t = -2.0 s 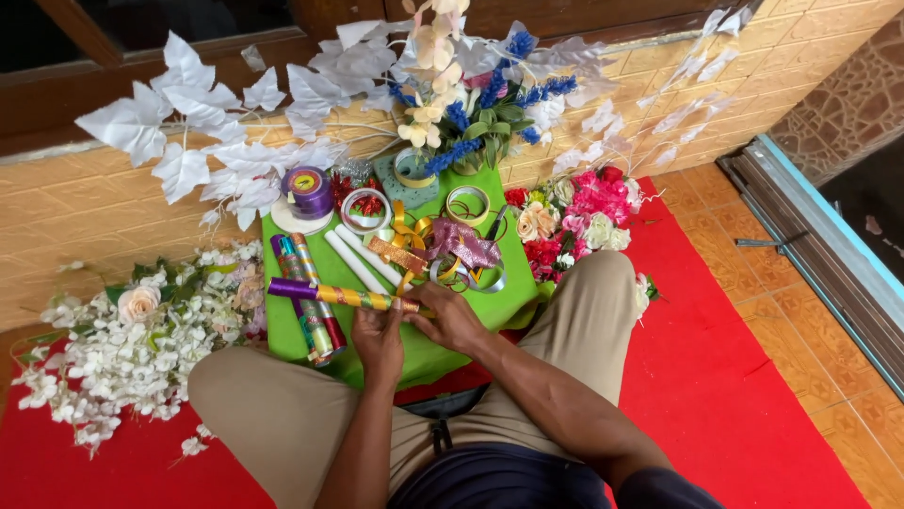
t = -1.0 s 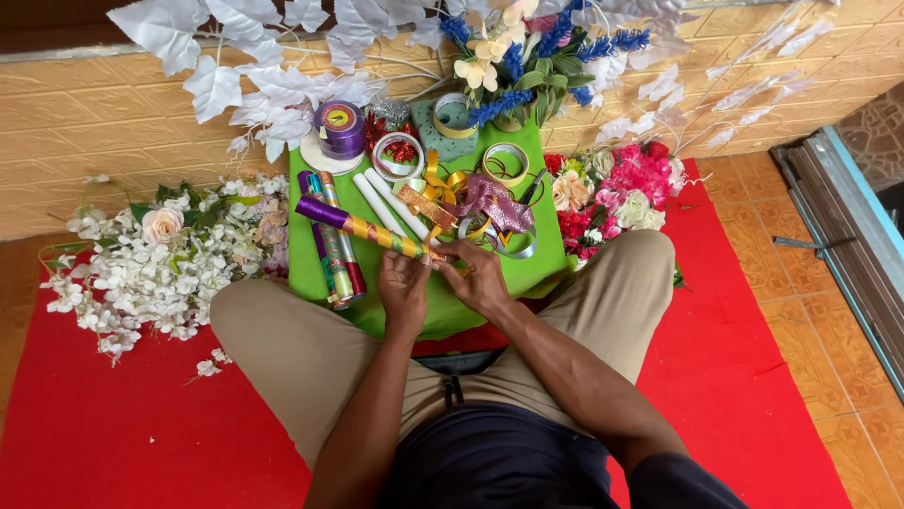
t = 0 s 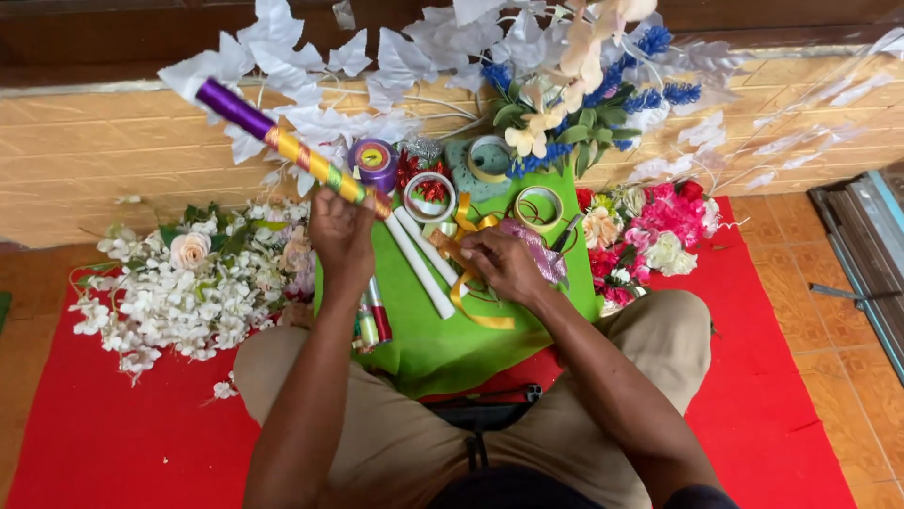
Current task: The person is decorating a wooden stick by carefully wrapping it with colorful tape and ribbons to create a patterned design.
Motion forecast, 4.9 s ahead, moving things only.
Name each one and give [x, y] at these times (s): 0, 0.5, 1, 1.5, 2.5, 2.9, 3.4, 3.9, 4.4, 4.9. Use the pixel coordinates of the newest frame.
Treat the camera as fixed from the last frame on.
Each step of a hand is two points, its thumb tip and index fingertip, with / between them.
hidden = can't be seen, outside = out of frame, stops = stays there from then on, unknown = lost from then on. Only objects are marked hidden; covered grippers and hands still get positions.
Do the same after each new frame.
purple and gold ribbon-wrapped stick: [297, 150] [285, 213] [305, 203] [315, 199] [365, 197] [363, 269] [345, 318] [345, 363] [345, 342] [352, 338]
left hand: [373, 197]/[350, 189] [353, 237]/[336, 234] [370, 230]/[354, 219] [380, 225]/[361, 215] [475, 256]/[428, 198] [495, 313]/[438, 258] [508, 329]/[466, 302] [505, 346]/[456, 322] [488, 344]/[454, 325] [503, 343]/[463, 312]
right hand: [468, 253]/[464, 247] [384, 193]/[375, 185] [352, 182]/[354, 174] [368, 166]/[365, 164] [576, 244]/[569, 246] [563, 297]/[557, 299] [550, 324]/[544, 328] [578, 329]/[571, 328] [558, 336]/[553, 336] [561, 334]/[555, 337]

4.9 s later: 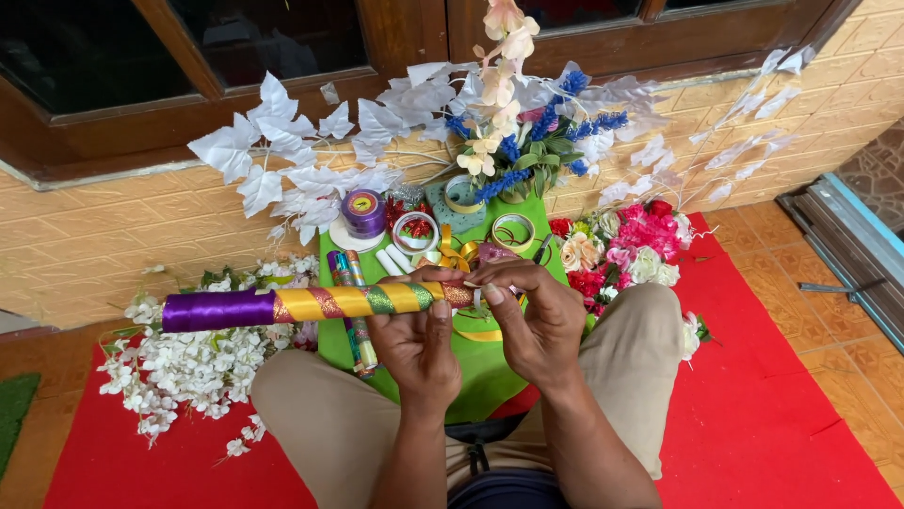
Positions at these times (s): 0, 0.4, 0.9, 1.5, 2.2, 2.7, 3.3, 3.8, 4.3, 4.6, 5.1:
purple and gold ribbon-wrapped stick: [322, 303] [326, 305] [339, 309] [358, 293] [358, 263] [357, 262] [340, 277] [331, 315] [338, 343] [335, 349] [338, 359]
left hand: [448, 300]/[413, 278] [461, 307]/[427, 284] [460, 314]/[434, 292] [463, 308]/[416, 266] [459, 284]/[422, 247] [455, 287]/[409, 251] [445, 297]/[412, 267] [449, 306]/[423, 286] [455, 304]/[423, 291] stops
right hand: [491, 284]/[489, 290] [498, 281]/[495, 283] [495, 286]/[492, 285] [502, 283]/[505, 285] [489, 284]/[485, 279] [479, 291]/[476, 286] [495, 286]/[492, 279] [499, 283]/[491, 278] [488, 285]/[479, 284] [484, 288]/[473, 287] [472, 296]/[463, 294]

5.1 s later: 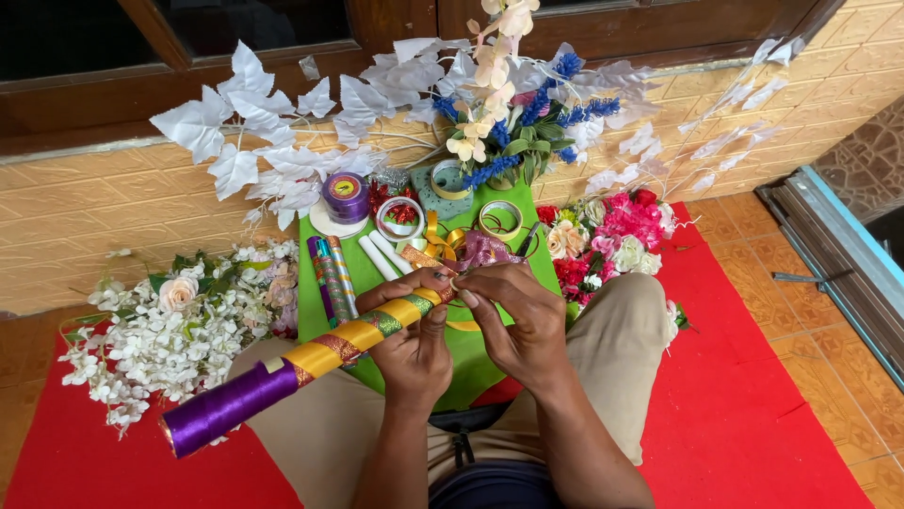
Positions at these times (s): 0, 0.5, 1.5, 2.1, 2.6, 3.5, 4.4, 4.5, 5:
purple and gold ribbon-wrapped stick: [322, 356] [297, 325] [297, 282] [317, 268] [446, 247] [434, 272] [368, 278] [372, 285] [371, 288]
left hand: [446, 300]/[409, 291] [416, 285]/[383, 281] [411, 278]/[369, 257] [419, 284]/[393, 255] [476, 326]/[468, 282] [435, 298]/[444, 288] [386, 292]/[374, 292] stops
right hand: [465, 290]/[456, 289] [439, 323]/[430, 282] [441, 332]/[433, 259] [458, 313]/[453, 248] [467, 286]/[469, 243] [434, 280]/[426, 271] [465, 289]/[460, 276] [465, 290]/[461, 278] [457, 298]/[452, 285]

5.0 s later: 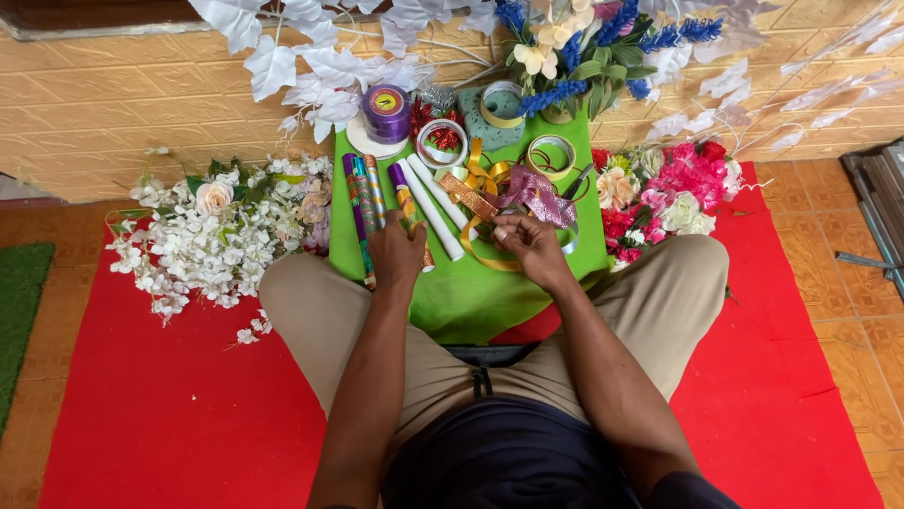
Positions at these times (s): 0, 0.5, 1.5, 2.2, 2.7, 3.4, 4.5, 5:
left hand: [423, 226]/[405, 217] [506, 255]/[482, 213] [583, 302]/[550, 188] [533, 186]/[538, 266] [514, 176]/[498, 248] [523, 200]/[502, 253] [352, 183]/[364, 172] [416, 212]/[408, 199]
right hand: [498, 233]/[494, 219] [505, 222]/[495, 204] [533, 194]/[494, 163] [480, 284]/[491, 163] [450, 262]/[455, 229] [460, 264]/[469, 244] [464, 236]/[460, 230] [457, 238]/[462, 222]

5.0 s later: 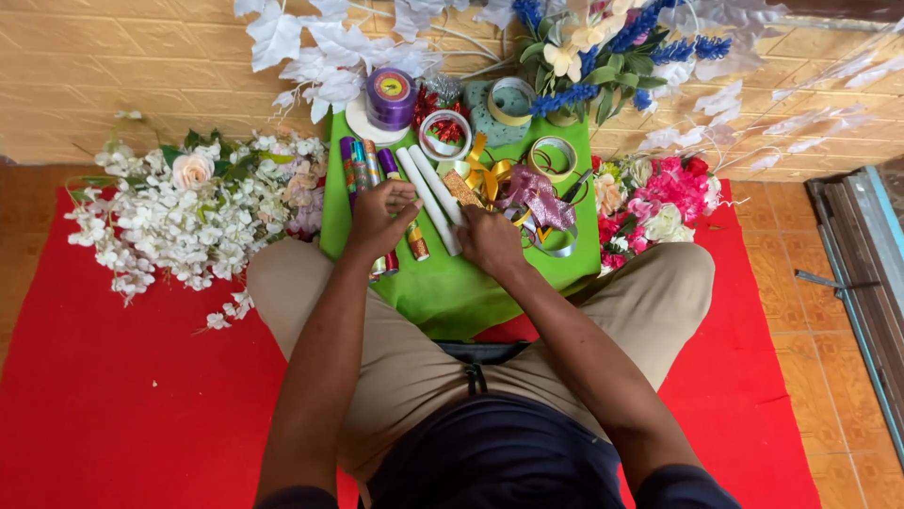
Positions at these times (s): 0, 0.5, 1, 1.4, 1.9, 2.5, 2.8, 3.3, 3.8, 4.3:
plain white stick: [438, 187] [437, 194] [447, 189] [420, 198] [325, 183] [323, 181] [322, 182] [353, 182] [460, 238] [435, 219]
gold satin ribbon: [487, 174] [487, 174] [487, 174] [487, 174] [487, 174] [487, 174] [488, 182] [494, 183] [498, 182] [472, 194]
copper glitter ribbon: [463, 191] [463, 191] [463, 191] [463, 191] [463, 191] [463, 191] [463, 191] [463, 191] [463, 191] [467, 223]
left hand: [422, 205]/[413, 190] [421, 210]/[419, 196] [428, 209]/[427, 200] [408, 187]/[411, 178] [297, 161]/[324, 146] [300, 171]/[326, 142] [300, 172]/[323, 145] [332, 169]/[356, 155] [474, 224]/[463, 223] [460, 209]/[441, 201]
right hand: [458, 234]/[463, 218] [464, 247]/[459, 223] [466, 224]/[457, 207] [446, 267]/[431, 258] [492, 273]/[490, 251] [488, 273]/[489, 255] [498, 259]/[492, 249] [504, 251]/[498, 242] [482, 257]/[470, 244] [487, 257]/[478, 247]

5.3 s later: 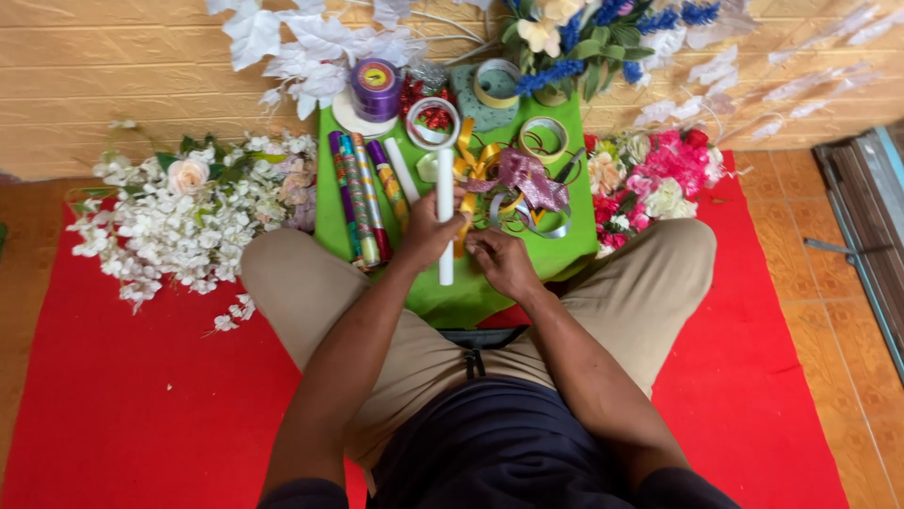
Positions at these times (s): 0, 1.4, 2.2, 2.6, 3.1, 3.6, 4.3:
plain white stick: [445, 216] [397, 190] [407, 196] [413, 197] [415, 202] [425, 206] [432, 199]
silver ribbon: [545, 228] [531, 210] [535, 126] [534, 81] [544, 73] [562, 74] [521, 114]
gold satin ribbon: [472, 175] [441, 180] [442, 191] [450, 195] [447, 196] [456, 191] [456, 192]
pink glitter ribbon: [527, 178] [527, 178] [497, 155] [474, 138] stops
left hand: [468, 215]/[461, 195] [421, 177]/[407, 165] [431, 183]/[421, 170] [436, 185]/[426, 173] [435, 192]/[429, 182] [445, 198]/[440, 188] [452, 196]/[445, 192]
right hand: [472, 248]/[464, 242] [543, 243]/[546, 218] [567, 120]/[567, 120] [571, 68]/[569, 67] [590, 62]/[581, 59] [611, 48]/[610, 58] [546, 107]/[549, 111]

